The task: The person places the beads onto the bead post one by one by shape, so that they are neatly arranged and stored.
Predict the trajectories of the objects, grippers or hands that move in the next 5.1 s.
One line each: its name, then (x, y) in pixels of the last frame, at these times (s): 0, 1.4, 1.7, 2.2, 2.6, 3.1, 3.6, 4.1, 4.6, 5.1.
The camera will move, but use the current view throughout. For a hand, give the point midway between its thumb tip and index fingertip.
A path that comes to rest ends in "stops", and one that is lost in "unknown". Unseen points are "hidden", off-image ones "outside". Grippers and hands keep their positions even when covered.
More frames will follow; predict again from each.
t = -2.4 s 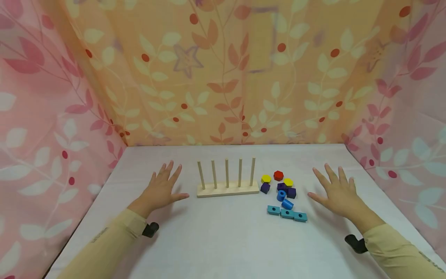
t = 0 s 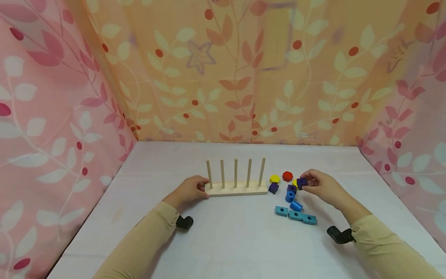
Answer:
purple cube bead: (302, 184) (221, 154) (210, 156) (208, 158) (207, 161) (209, 172) (210, 182) (211, 185) stops
right hand: (300, 184) (219, 154) (209, 155) (207, 158) (206, 159) (210, 169) (211, 182) (212, 184) (214, 180) (223, 181)

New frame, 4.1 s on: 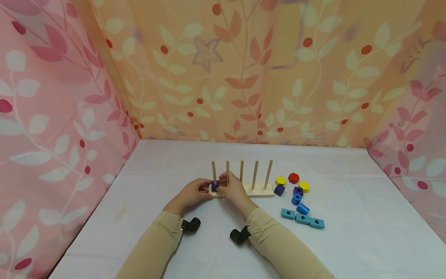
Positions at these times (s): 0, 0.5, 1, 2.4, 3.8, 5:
purple cube bead: (298, 191) (298, 191) (298, 191) (298, 192) (293, 185) (239, 151)
right hand: (217, 184) (219, 181) (229, 182) (295, 189) (292, 187) (238, 153)

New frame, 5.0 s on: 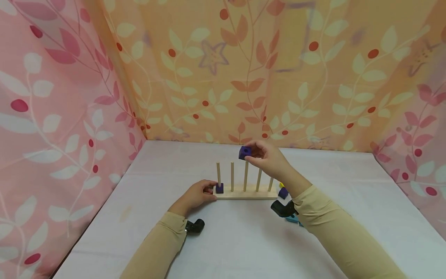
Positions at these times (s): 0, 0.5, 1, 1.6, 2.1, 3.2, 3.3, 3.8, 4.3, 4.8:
purple cube bead: (245, 153) (221, 158) (219, 160) (218, 171) (219, 182) stops
right hand: (243, 154) (221, 159) (217, 160) (222, 165) (221, 183) (232, 178) (235, 177) (266, 178) (283, 189) (283, 193)

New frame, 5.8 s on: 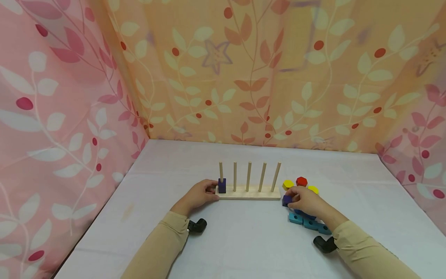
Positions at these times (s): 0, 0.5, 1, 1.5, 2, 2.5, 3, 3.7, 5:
purple cube bead: (287, 201) (288, 198) (288, 193) (286, 188) (270, 175) (237, 164) (224, 161) (221, 162) (222, 179)
right hand: (287, 203) (287, 200) (285, 192) (282, 191) (267, 179) (235, 166) (222, 162) (220, 160) (224, 177)

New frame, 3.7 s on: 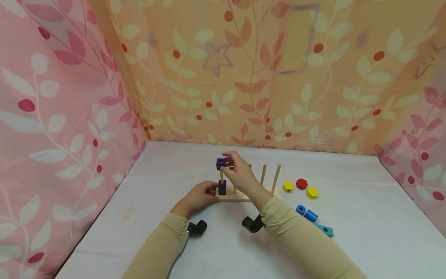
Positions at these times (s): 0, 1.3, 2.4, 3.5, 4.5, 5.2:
purple cube bead: (221, 164) (222, 180) stops
blue cylinder bead: (300, 210) (300, 210) hidden (300, 210) (289, 194) (276, 182)
right hand: (220, 161) (224, 179) (263, 185) (294, 210) (287, 192) (274, 182)

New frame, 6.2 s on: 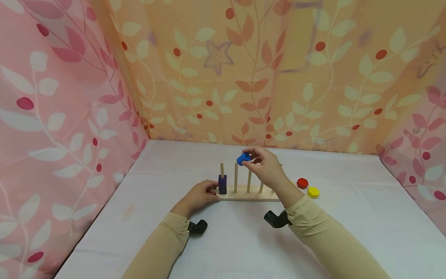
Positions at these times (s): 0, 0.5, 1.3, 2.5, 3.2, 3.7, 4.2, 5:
blue cylinder bead: (243, 159) (239, 160) (237, 162) (236, 182) (236, 186) stops
right hand: (242, 157) (236, 158) (235, 164) (236, 183) (236, 187) (236, 186) (238, 185) (268, 189)

